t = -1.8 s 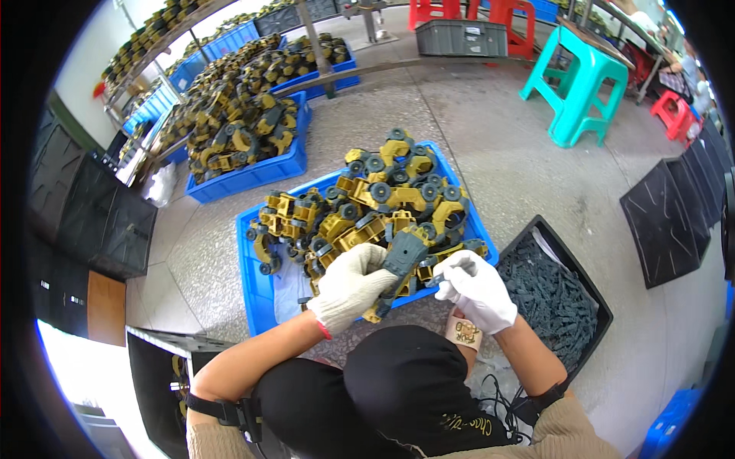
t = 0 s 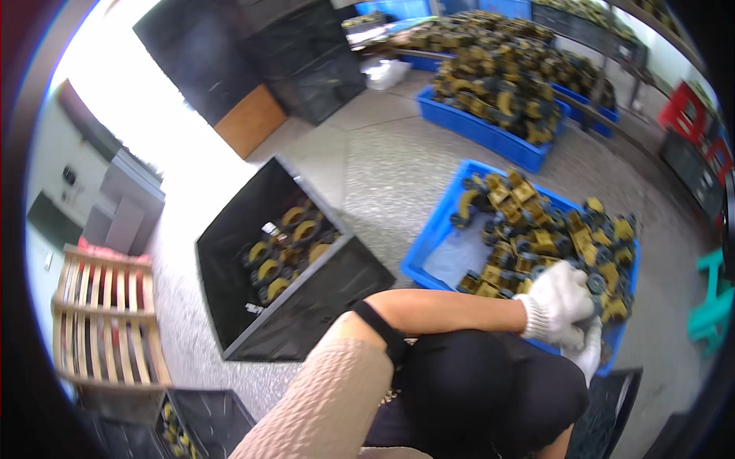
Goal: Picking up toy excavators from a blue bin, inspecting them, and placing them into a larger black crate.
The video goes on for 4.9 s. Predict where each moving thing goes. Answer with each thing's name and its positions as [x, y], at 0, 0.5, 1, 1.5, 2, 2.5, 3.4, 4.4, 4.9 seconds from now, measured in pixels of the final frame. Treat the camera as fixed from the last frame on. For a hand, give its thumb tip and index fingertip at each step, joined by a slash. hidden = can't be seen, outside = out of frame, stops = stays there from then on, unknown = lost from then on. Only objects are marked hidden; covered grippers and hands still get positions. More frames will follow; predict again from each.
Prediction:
yellow and gray toy excavator: [590, 294] [598, 277] [330, 106] [260, 296] [294, 312] [278, 311] hidden hidden hidden
yellow and gray toy excavator: [512, 199] [512, 199] [512, 199] [512, 199] [512, 199] [512, 199] hidden [502, 195] [490, 203]
small gray plastic excavator arm: hidden hidden [392, 129] [282, 300] [315, 323] hidden hidden hidden hidden
left hand: [572, 339]/[569, 316] [592, 323]/[581, 307] [365, 162]/[344, 144] [268, 312]/[261, 309] [300, 330]/[296, 329] [285, 297]/[285, 295] [541, 183]/[522, 170] [500, 215]/[503, 196] [480, 189]/[482, 185]
right hand: [598, 321]/[586, 305] [622, 307]/[614, 298] [543, 315]/[539, 322] [548, 311]/[540, 320] [559, 312]/[548, 324] [571, 325]/[555, 336] [545, 379]/[533, 377] [572, 384]/[569, 382] [600, 396]/[604, 389]

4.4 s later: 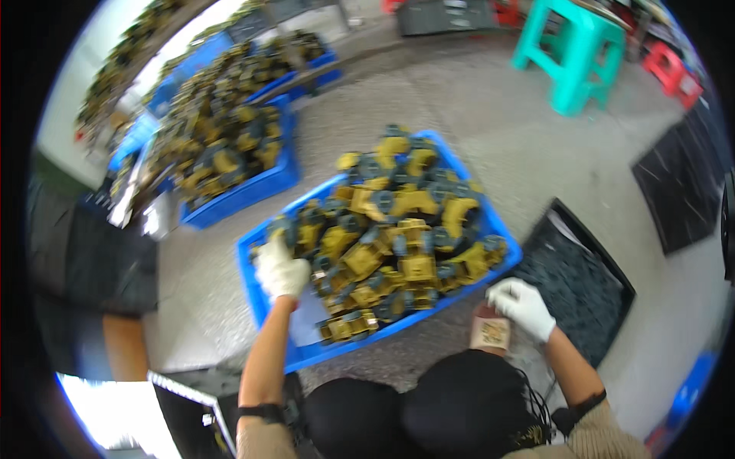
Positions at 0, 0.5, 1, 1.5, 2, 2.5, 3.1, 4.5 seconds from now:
yellow and gray toy excavator: [283, 241] [284, 253] [314, 281] [442, 279] [433, 264] [436, 260] [386, 249] [100, 365]
small gray plastic excavator arm: hidden hidden [541, 244] [499, 282] [462, 287] [455, 291] [433, 249] [114, 360]
left hand: [296, 256]/[285, 239] [266, 253]/[266, 248] [291, 282]/[304, 254] [434, 283]/[439, 272] [442, 306]/[426, 292] [460, 316]/[428, 290] [428, 291]/[401, 273] [140, 386]/[120, 371]
right hand: [500, 298]/[495, 298] [548, 255]/[545, 246] [543, 247]/[543, 243] [517, 272]/[510, 266] [469, 271]/[468, 270] [461, 272]/[464, 271] [453, 221]/[439, 222] [403, 316]/[403, 310]

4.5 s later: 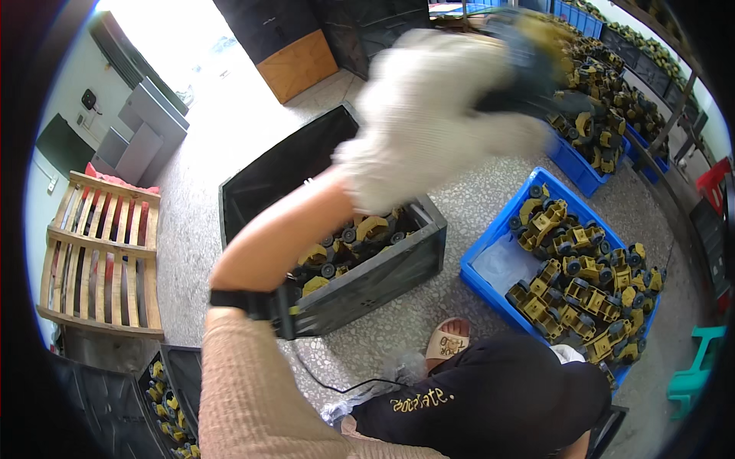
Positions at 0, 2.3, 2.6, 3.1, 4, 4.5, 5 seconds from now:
yellow and gray toy excavator: [546, 224] [541, 211] [524, 208] [594, 329] [591, 334] [615, 357] [627, 356]
small gray plastic excavator arm: hidden hidden hidden hidden [574, 415] [608, 406] [612, 374]
left hand: [534, 149]/[507, 96] [539, 231]/[531, 211] [525, 208]/[523, 198] [592, 318]/[591, 303] [593, 329]/[596, 322] [606, 364]/[603, 361] [607, 374]/[609, 356]
right hand: [554, 350]/[552, 346] [556, 384]/[542, 380] [558, 380]/[544, 376] [583, 339]/[597, 326] [573, 415]/[572, 418] [620, 407]/[617, 401] [625, 368]/[621, 370]

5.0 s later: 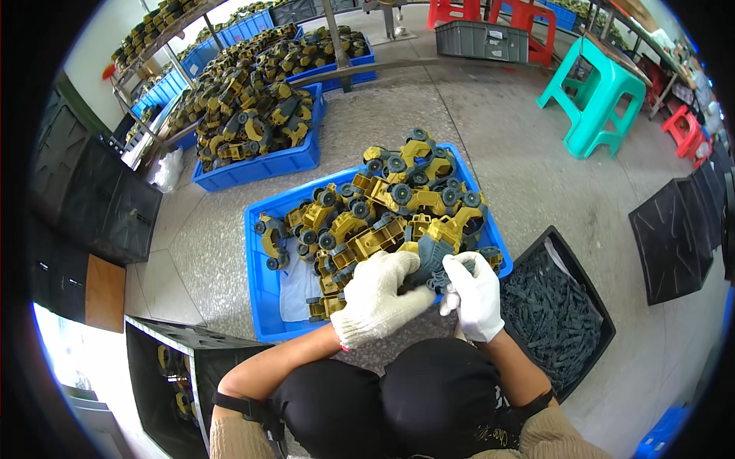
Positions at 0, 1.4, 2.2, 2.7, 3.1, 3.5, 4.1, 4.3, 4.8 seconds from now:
yellow and gray toy excavator: [430, 254] [111, 238] [156, 346] hidden hidden hidden hidden hidden hidden
yellow and gray toy excavator: [273, 241] [273, 241] [273, 241] [273, 241] [273, 241] [272, 232] [249, 242] [268, 248] [380, 236]
left hand: [429, 290]/[412, 276] [135, 292]/[128, 266] [162, 356]/[159, 351] [134, 343]/[124, 337] [281, 259]/[279, 245] [288, 248]/[281, 245] [239, 246]/[242, 230] [237, 244]/[248, 233] [371, 261]/[376, 251]
right hand: [447, 260]/[448, 263] [388, 322]/[392, 321] [379, 308]/[381, 310] [365, 323]/[367, 326] [381, 327]/[380, 329] [386, 335]/[385, 340] [544, 280]/[546, 272] [542, 267]/[538, 256] [536, 270]/[537, 266]

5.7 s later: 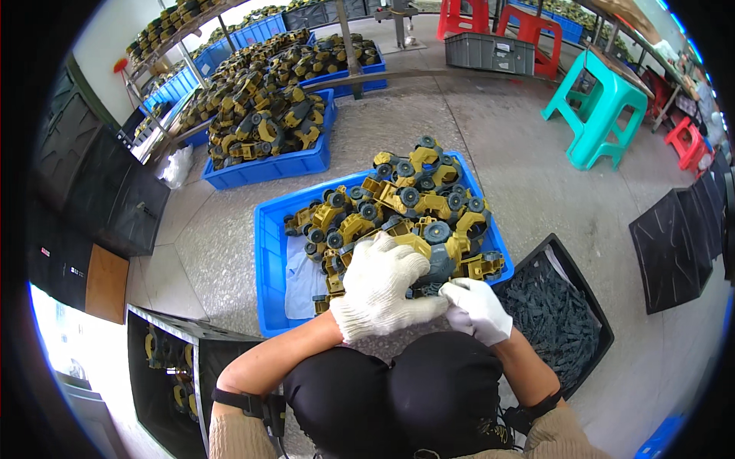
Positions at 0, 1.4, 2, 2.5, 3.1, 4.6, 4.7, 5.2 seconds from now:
yellow and gray toy excavator: [428, 254] [131, 346] [143, 336] [143, 339] stops
yellow and gray toy excavator: [327, 212] [327, 212] [327, 212] [327, 212] [327, 212] [392, 246] [384, 241] [340, 254]
small gray plastic excavator arm: [431, 289] [142, 338] hidden hidden hidden hidden hidden hidden
left hand: [435, 300]/[424, 272] [144, 345]/[135, 351] [158, 329]/[145, 331] [164, 344]/[141, 334] [216, 290]/[206, 268] [396, 252]/[382, 230] [402, 255]/[393, 241] [370, 250]/[373, 250]
right hand: [444, 286]/[445, 300] [412, 301]/[420, 317] [403, 297]/[412, 314] [399, 308]/[405, 320] [392, 326]/[391, 328] [401, 268]/[402, 263] [397, 268]/[399, 265] [524, 288]/[523, 280]

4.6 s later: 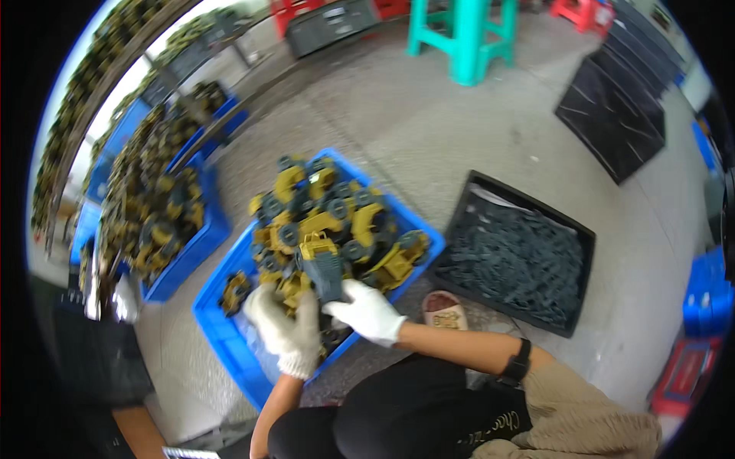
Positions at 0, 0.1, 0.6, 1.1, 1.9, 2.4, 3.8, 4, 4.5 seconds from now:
yellow and gray toy excavator: [324, 271] [313, 272] [281, 308] [339, 283] [386, 279] [368, 270] [279, 234] [130, 385] [242, 436]
small gray plastic excavator arm: hidden hidden [477, 239] [461, 252] [395, 314] [375, 315] [246, 387] [142, 438] hidden
left hand: [309, 298]/[282, 287] [315, 300]/[298, 292] [282, 314]/[286, 310] [337, 308]/[337, 298] [384, 334]/[364, 307] [381, 329]/[355, 309] [235, 397]/[211, 387] outside outside
right hand: [325, 308]/[326, 299] [322, 309]/[325, 303] [474, 244]/[469, 236] [463, 261]/[464, 253] [422, 307]/[393, 298] [398, 320]/[385, 301] [362, 296]/[376, 306] [367, 319]/[370, 320] [368, 365]/[371, 362]

